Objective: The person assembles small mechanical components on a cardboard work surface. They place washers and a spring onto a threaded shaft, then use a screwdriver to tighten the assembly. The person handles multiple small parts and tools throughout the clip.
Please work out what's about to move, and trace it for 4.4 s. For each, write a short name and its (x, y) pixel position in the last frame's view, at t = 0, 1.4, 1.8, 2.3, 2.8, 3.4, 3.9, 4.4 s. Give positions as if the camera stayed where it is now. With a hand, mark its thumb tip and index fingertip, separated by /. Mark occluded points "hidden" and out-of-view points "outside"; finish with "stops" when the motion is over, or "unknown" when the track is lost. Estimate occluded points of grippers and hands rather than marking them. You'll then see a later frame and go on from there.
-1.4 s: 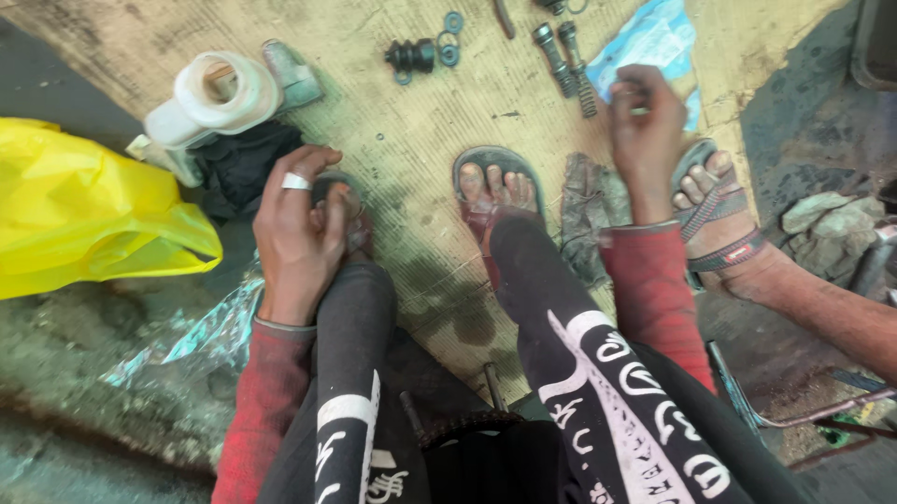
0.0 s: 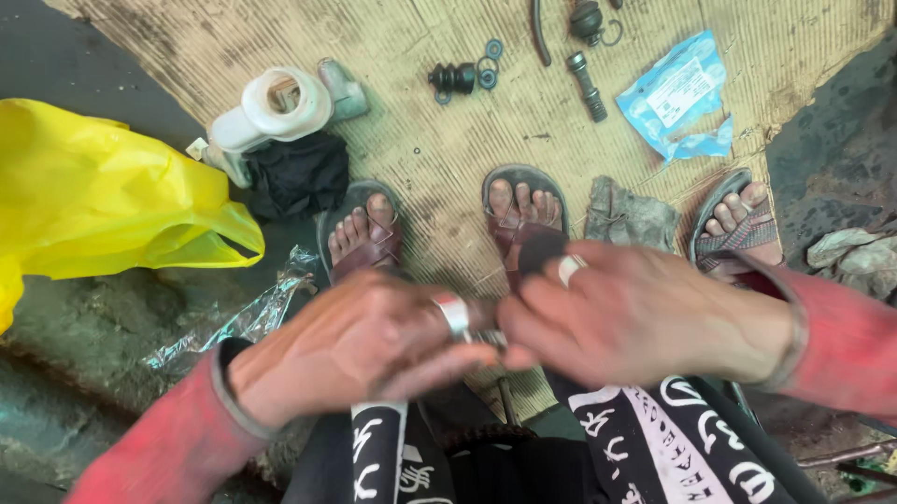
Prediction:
metal piston shaft: (484, 337) (454, 227) (453, 237) (464, 245) (463, 248) (471, 240) (466, 238) (420, 235)
black rubber cup seal: hidden (471, 225) (472, 235) (477, 241) (476, 245) (488, 239) (469, 241) (408, 239)
left hand: (471, 364)/(451, 345) (454, 246)/(466, 152) (452, 259)/(461, 144) (462, 270)/(463, 145) (460, 273)/(461, 168) (471, 261)/(467, 171) (447, 250)/(471, 178) (371, 238)/(469, 145)
right hand: (524, 362)/(536, 306) (499, 222)/(483, 201) (494, 246)/(480, 214) (510, 244)/(486, 207) (493, 252)/(470, 227) (502, 245)/(482, 224) (481, 267)/(468, 226) (431, 261)/(411, 217)

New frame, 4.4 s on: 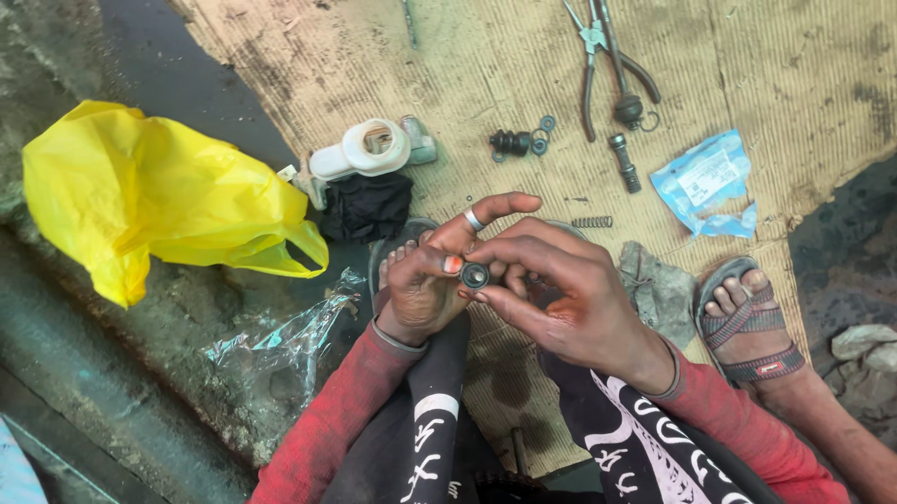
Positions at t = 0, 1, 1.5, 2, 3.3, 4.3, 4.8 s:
metal piston shaft: (472, 274) (487, 268) (489, 277) (489, 258) (503, 254) (446, 235) (447, 242)
black rubber cup seal: (475, 274) (489, 268) (491, 276) (488, 258) (509, 251) (558, 202) (494, 46)
left hand: (451, 269)/(531, 204) (463, 261)/(534, 193) (468, 265)/(529, 201) (471, 256)/(504, 189) (496, 251)/(500, 235) (446, 227)/(458, 225) (450, 224)/(466, 230)
right hand: (491, 295)/(482, 256) (505, 282)/(493, 251) (509, 286)/(495, 256) (501, 273)/(496, 247) (513, 264)/(509, 229) (544, 205)/(541, 203) (556, 52)/(585, 32)

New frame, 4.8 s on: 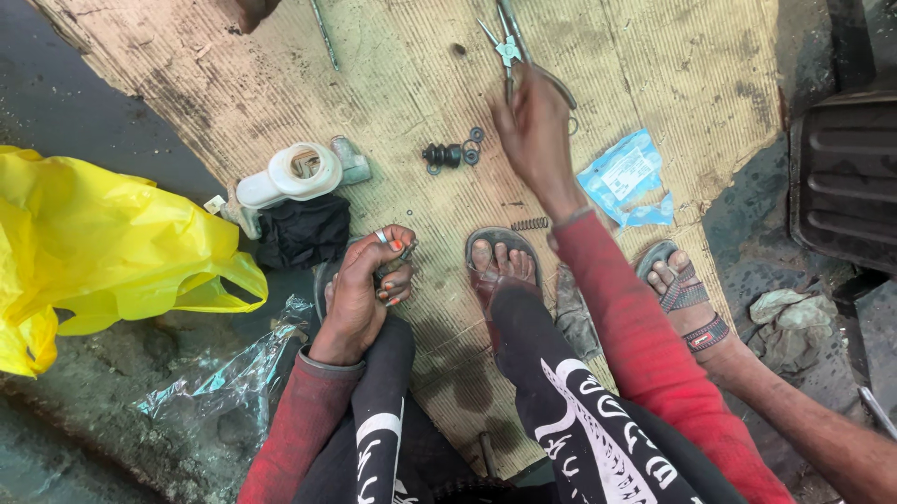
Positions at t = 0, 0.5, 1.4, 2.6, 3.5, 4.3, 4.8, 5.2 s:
metal piston shaft: (394, 262) (376, 261) (374, 252) (397, 262) (412, 281) (410, 285) (404, 272) (391, 271)
black ribbed rubber boot: (443, 155) (443, 155) (422, 123) (439, 236) stops
grey rubber ring seal: (433, 169) (433, 169) (433, 169) (426, 241) (424, 277) (419, 282) (432, 234) (449, 195)
left hand: (395, 244)/(410, 248) (373, 240)/(391, 242) (367, 239)/(380, 232) (393, 259)/(406, 250) (402, 287)/(420, 252) (401, 284)/(413, 256) (405, 269)/(412, 267) (398, 257)/(408, 258)
right hand: (475, 78)/(499, 60) (476, 179)/(455, 151) (445, 173)/(405, 136) (432, 256)/(430, 245) (433, 288)/(421, 263) (419, 300)/(409, 272) (416, 242)/(411, 218) (438, 145)/(447, 135)

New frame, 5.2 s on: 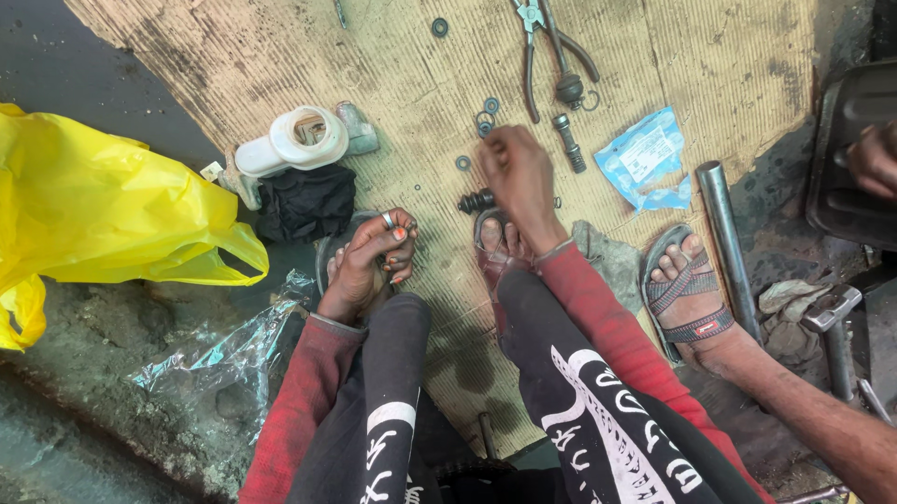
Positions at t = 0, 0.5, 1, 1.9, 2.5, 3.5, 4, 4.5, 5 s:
metal piston shaft: (394, 246) (392, 248) (395, 246) (395, 248) (398, 243) (396, 250) (398, 245) (466, 262) (460, 268)
grey rubber ring seal: hidden (479, 135) (466, 143) (472, 151) (468, 148) (426, 177) (411, 166) (442, 211) (484, 273)
thin metal circlip: (485, 119) hidden hidden (487, 149) (487, 146) (464, 96) stops
left hand: (402, 231)/(412, 234) (401, 234)/(414, 234) (401, 230)/(413, 234) (402, 227)/(415, 229) (401, 225)/(415, 230) (396, 232)/(413, 242) (396, 227)/(415, 238) (450, 258)/(472, 236) (444, 213)/(461, 252)
right hand: (452, 110)/(462, 99) (455, 110)/(462, 93) (453, 114)/(454, 103) (439, 142)/(454, 115) (466, 125)/(470, 123) (439, 183)/(438, 174) (385, 164)/(378, 133) (516, 229)/(519, 209) (492, 292)/(503, 278)

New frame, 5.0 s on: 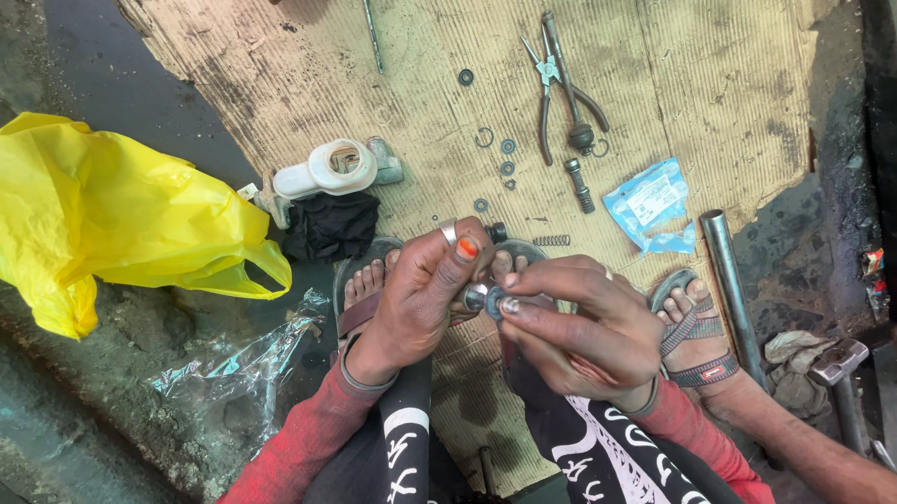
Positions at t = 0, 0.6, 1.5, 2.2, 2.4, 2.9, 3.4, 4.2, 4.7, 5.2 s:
metal piston shaft: (475, 297) (468, 313) (462, 316) (458, 299) (461, 305) (460, 313) (462, 336) (470, 327) (456, 314) (470, 300)
grey rubber ring seal: (498, 302) (473, 324) (481, 325) (473, 302) (475, 308) (472, 320) (473, 342) (469, 330) (468, 323) (473, 300)
left hand: (463, 244)/(476, 282) (475, 250)/(502, 262) (470, 333)/(467, 269) (466, 313)/(447, 268) (471, 320)/(450, 285) (465, 332)/(466, 283) (465, 357)/(482, 297) (487, 287)/(482, 266) (475, 273)/(453, 264) (447, 268)/(429, 263)
right hand: (504, 322)/(516, 308) (482, 343)/(483, 306) (505, 331)/(484, 271) (491, 322)/(459, 252) (488, 325)/(455, 271) (494, 330)/(466, 299) (490, 357)/(471, 332) (489, 326)/(485, 299) (487, 319)/(473, 279) (488, 318)/(469, 287)

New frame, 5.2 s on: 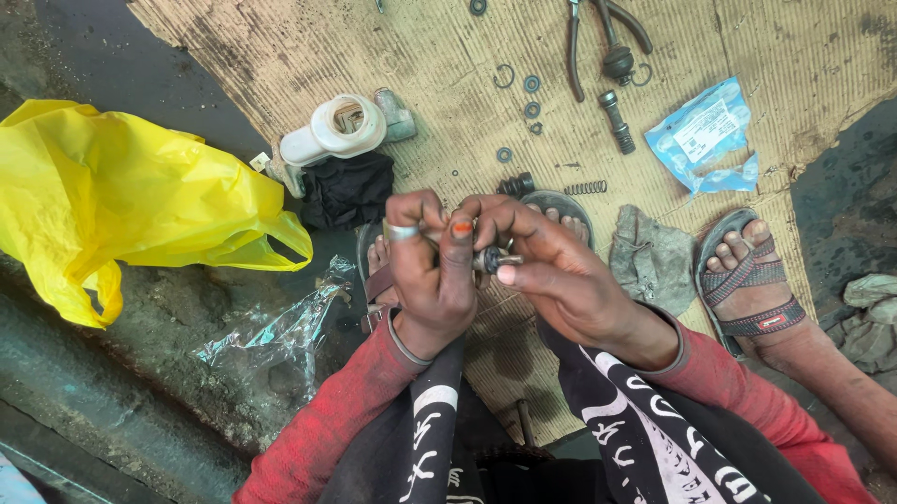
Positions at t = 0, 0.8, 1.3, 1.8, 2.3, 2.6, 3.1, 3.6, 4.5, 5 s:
metal piston shaft: (488, 260) (474, 268) (474, 281) (478, 277) (393, 220) (389, 209) (411, 216) (450, 219) (469, 239) (471, 235)
grey rubber ring seal: (492, 260) hidden hidden (481, 284) hidden hidden hidden hidden (467, 239) (468, 234)
small metal spring retainer: (535, 129) (535, 129) (535, 129) (535, 129) (535, 129) (535, 129) (542, 132) (507, 187) (484, 227) (485, 226)
left hand: (462, 228)/(443, 223) (491, 267)/(464, 228) (491, 261)/(471, 241) (488, 243)/(474, 227) (385, 209)/(393, 211) (386, 194)/(395, 195) (407, 199)/(422, 203) (453, 215)/(459, 213) (479, 246)/(471, 229) (481, 245)/(469, 222)
right hand: (508, 279)/(485, 248) (505, 288)/(488, 273) (503, 294)/(494, 274) (504, 277)/(496, 256) (578, 164)/(583, 148) (613, 153)/(620, 133) (516, 119)/(535, 96) (510, 180)/(507, 171) (499, 220)/(489, 218) (499, 223)/(490, 213)

